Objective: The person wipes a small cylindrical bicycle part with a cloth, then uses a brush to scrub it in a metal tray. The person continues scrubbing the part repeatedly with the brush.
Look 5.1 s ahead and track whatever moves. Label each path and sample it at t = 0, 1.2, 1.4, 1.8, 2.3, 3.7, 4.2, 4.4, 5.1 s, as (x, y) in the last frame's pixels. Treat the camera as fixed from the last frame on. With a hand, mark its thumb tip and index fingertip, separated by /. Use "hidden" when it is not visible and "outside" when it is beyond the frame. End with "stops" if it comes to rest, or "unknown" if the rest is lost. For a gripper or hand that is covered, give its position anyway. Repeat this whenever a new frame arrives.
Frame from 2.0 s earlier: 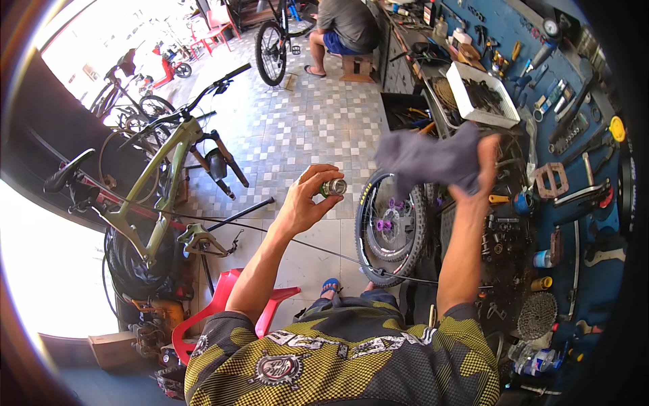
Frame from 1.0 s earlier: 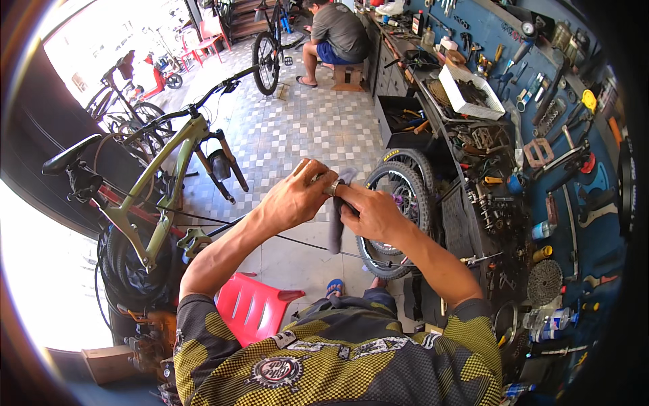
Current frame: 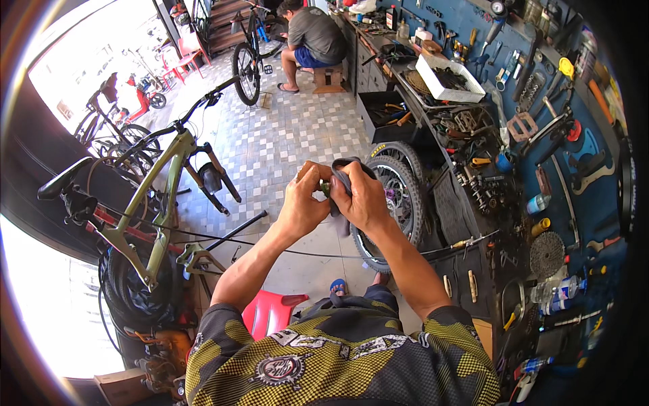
silver and green cylindrical bicycle part: (324, 187) (331, 185) (338, 182) (333, 179) (337, 174) (355, 190) (346, 184) (351, 188) (359, 193)
dark grey cloth: (346, 185) (358, 194) (357, 211) (371, 239) (336, 238) (387, 193) (365, 238) (360, 240) (386, 189)
left hand: (331, 191)/(331, 178) (338, 200)/(339, 178) (339, 189)/(341, 170) (340, 191)/(337, 170) (334, 178)/(345, 171) (345, 188)/(358, 181) (344, 190)/(347, 175) (348, 194)/(351, 177) (352, 189)/(361, 188)
right hand: (331, 180)/(340, 171) (362, 211)/(351, 191) (354, 202)/(344, 190) (375, 211)/(356, 188) (350, 204)/(335, 179) (381, 214)/(368, 190) (398, 198)/(379, 195) (389, 202)/(377, 197) (384, 216)/(373, 198)

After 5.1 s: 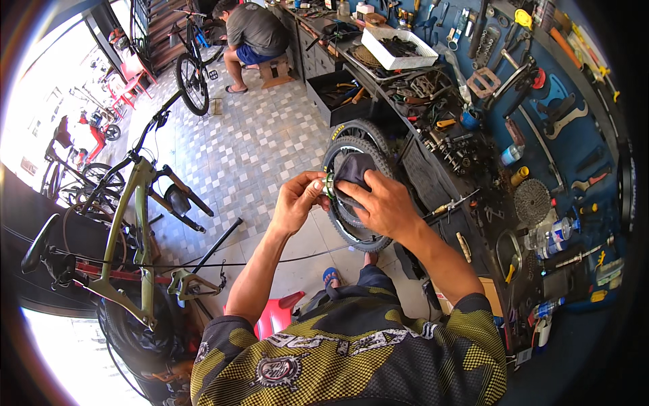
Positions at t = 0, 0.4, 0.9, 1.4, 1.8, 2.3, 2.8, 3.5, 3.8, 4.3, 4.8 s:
silver and green cylindrical bicycle part: (327, 185) (334, 189) (327, 193) (338, 197) (341, 217) (325, 202) (282, 217) (261, 229) (261, 229) (258, 230) (248, 228)
dark grey cloth: (354, 173) (352, 208) (345, 191) (352, 206) (436, 105) (441, 108) stops
air blow gun with hose: (449, 206) (449, 206) (449, 206) (449, 206) (449, 206) (449, 206) (445, 193) (295, 231) (273, 234) (266, 227) (264, 229)
left hand: (318, 182)/(328, 179) (325, 183)/(332, 182) (326, 190)/(334, 189) (331, 196)/(336, 195) (335, 215)/(337, 213) (317, 203)/(321, 198) (271, 213)/(278, 212) (255, 222)/(258, 225) (255, 221)/(255, 226) (250, 223)/(253, 223) (252, 219)/(252, 220)
right hand: (358, 202)/(342, 187) (370, 182)/(361, 179) (334, 192)/(338, 183) (361, 186)/(366, 183) (437, 100)/(453, 87) (415, 226)/(424, 228) (446, 185)/(444, 184) (298, 238)/(307, 229) (278, 239)/(288, 237) (272, 231)/(279, 229) (269, 232)/(279, 229)

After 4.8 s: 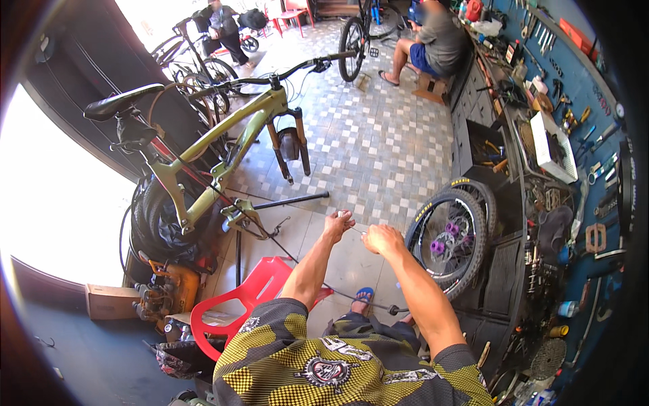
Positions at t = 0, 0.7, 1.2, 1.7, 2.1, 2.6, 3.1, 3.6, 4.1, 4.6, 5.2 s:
silver and green cylindrical bicycle part: (342, 215) (342, 211) (347, 211) (347, 213) (346, 212) (345, 213) (347, 212) (360, 232) (410, 292) (442, 292) (485, 264)
air blow gun with hose: (365, 234) (369, 232) (372, 234) (368, 237) (375, 235) (375, 234) (381, 233) (431, 290) (482, 356) (514, 324) (512, 305)
left hand: (351, 211)/(349, 210) (352, 209)/(349, 209) (352, 207)/(350, 205) (352, 215)/(351, 206) (352, 210)/(348, 206) (343, 205)/(341, 204) (341, 206)/(343, 204) (359, 222)/(360, 223) (413, 287)/(412, 283) (448, 290)/(443, 281) (489, 266)/(486, 255)
right hand: (364, 237)/(372, 239) (367, 235)/(375, 238) (370, 234)/(379, 238) (369, 235)/(378, 237) (372, 233)/(381, 236) (374, 232)/(380, 234) (377, 239)/(376, 238) (410, 289)/(417, 288) (461, 353)/(465, 351) (491, 302)/(488, 301) (488, 294)/(483, 298)

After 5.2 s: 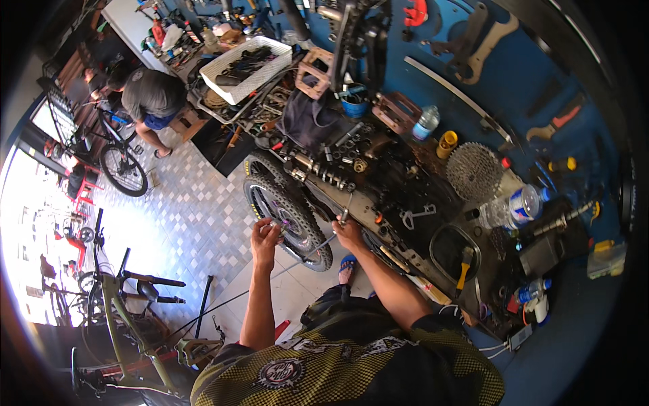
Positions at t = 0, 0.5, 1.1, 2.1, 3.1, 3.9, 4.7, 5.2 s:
silver and green cylindrical bicycle part: (274, 227) (305, 155) hidden hidden hidden hidden hidden hidden
silver derailleur cage plate: (417, 215) (417, 215) (417, 215) (417, 215) (417, 215) (417, 215) (435, 211) (454, 204)
left hand: (277, 226)/(270, 219) (308, 160)/(302, 149) (370, 125)/(369, 114) (336, 160)/(325, 164) (399, 197)/(387, 185) (422, 196)/(422, 188) (437, 195)/(429, 192) (436, 189)/(436, 176)
right hand: (332, 219)/(337, 223) (375, 274)/(378, 268) (402, 303)/(407, 300) (426, 287)/(422, 288) (436, 294)/(436, 287) (445, 301)/(447, 294) stops

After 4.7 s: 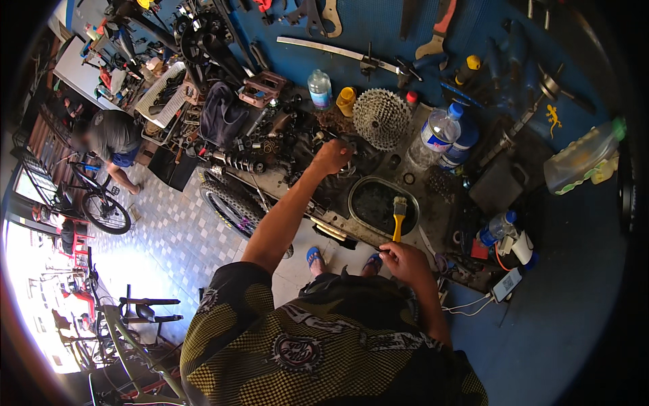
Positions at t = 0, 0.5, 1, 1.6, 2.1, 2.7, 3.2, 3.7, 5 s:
silver derailleur cage plate: (344, 168) (361, 155) stops
left hand: (351, 153)/(345, 153) (356, 149)/(354, 136) (352, 154)/(347, 136) (336, 171)/(316, 137) (330, 173)/(319, 146) (328, 172)/(324, 150) (354, 185)/(357, 163) (326, 220)/(324, 207) (377, 178)/(373, 177)
right hand: (382, 256)/(384, 249) (383, 258)/(385, 250) (382, 257)/(384, 248) (375, 255)/(377, 246) (374, 257)/(376, 249) (377, 260)/(380, 251) (378, 261)/(381, 252) (364, 256)/(366, 246) (386, 262)/(389, 256)

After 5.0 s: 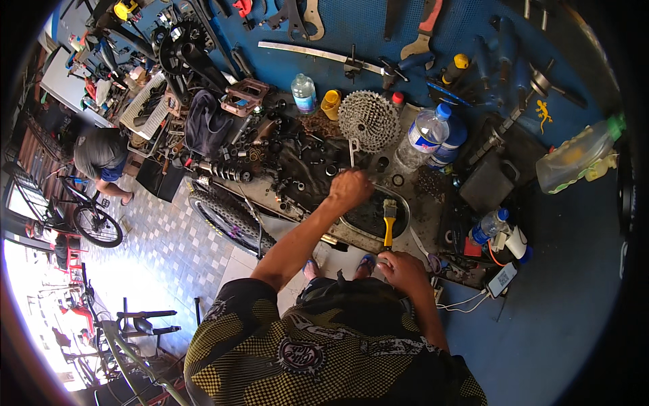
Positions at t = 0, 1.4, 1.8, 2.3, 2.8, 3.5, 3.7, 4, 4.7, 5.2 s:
yellow-handled brush: (389, 222) (389, 222) (389, 222) (389, 222) (388, 217) (397, 219) (401, 220) (400, 211) (401, 215) (399, 220)
small black cylindrical bicycle part: (332, 171) hidden hidden (280, 174) (295, 182) (340, 199) (353, 203) (363, 207) stops
left hand: (367, 181)/(364, 180) (442, 198)/(446, 187) (282, 187)/(278, 182) (294, 187)/(283, 173) (293, 188)/(292, 175) (342, 212)/(341, 188) (355, 215)/(355, 192) (365, 216)/(365, 196) stops
right hand: (379, 266)/(382, 259) (351, 258)/(351, 245) (358, 259)/(358, 248) (356, 256)/(356, 245) (376, 236)/(381, 227) (399, 230)/(408, 223) (393, 216)/(402, 215) (385, 207)/(387, 206) (383, 206)/(386, 208) (390, 215)/(394, 216)

